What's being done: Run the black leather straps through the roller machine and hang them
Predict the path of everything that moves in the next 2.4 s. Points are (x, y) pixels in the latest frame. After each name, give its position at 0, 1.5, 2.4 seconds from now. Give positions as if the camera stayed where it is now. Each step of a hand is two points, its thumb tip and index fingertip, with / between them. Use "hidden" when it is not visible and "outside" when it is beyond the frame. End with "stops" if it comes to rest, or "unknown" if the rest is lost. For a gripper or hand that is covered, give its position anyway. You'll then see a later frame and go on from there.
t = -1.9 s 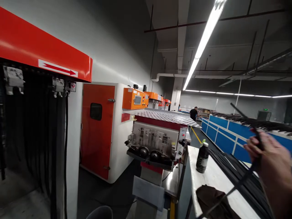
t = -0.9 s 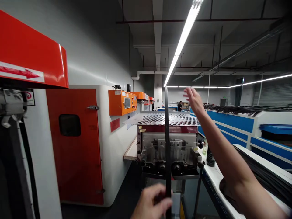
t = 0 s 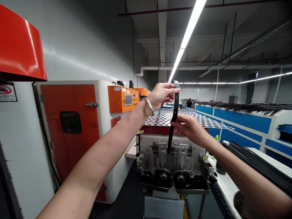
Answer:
black leather strap: (176, 106) (176, 128) (174, 131)
left hand: (182, 90)/(181, 90) (179, 124)/(176, 125) outside
right hand: (172, 123)/(173, 126) (176, 145)/(180, 147) (175, 204)/(174, 201)

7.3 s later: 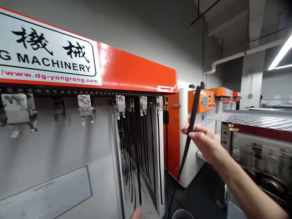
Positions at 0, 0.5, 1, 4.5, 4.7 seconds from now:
black leather strap: (186, 149) (166, 146) (168, 138) hidden hidden
right hand: (188, 133)/(187, 132) (165, 143)/(168, 144) (165, 132)/(167, 134) outside outside

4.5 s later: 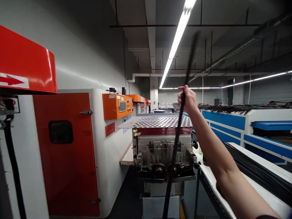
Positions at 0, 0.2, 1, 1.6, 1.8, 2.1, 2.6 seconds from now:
black leather strap: (179, 128) (176, 124) (166, 109) (163, 117) (163, 118) (166, 120) (167, 131)
right hand: (191, 87)/(181, 92) (177, 105)/(173, 110) (163, 129)/(167, 132) (160, 136)/(164, 139) (162, 137)/(166, 139) (167, 141)/(169, 142) (178, 189)/(181, 199)

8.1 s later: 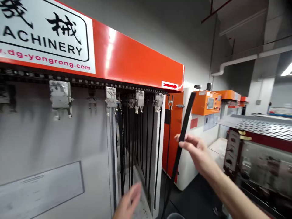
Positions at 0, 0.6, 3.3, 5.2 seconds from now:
black leather strap: (178, 152) (161, 142) hidden hidden
left hand: (142, 190)/(144, 182) (162, 94)/(163, 100) unknown
right hand: (180, 142)/(179, 142) (159, 147)/(162, 149) unknown

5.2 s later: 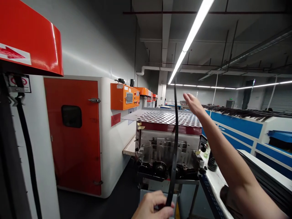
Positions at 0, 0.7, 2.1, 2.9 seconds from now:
black leather strap: (176, 143) (177, 111) (174, 122) (170, 131)
left hand: (173, 211)/(175, 213) (181, 98)/(179, 101) (177, 124)/(173, 127) outside
right hand: (183, 93)/(182, 97) (175, 136)/(178, 140) (173, 141)/(176, 142) (169, 190)/(169, 187)

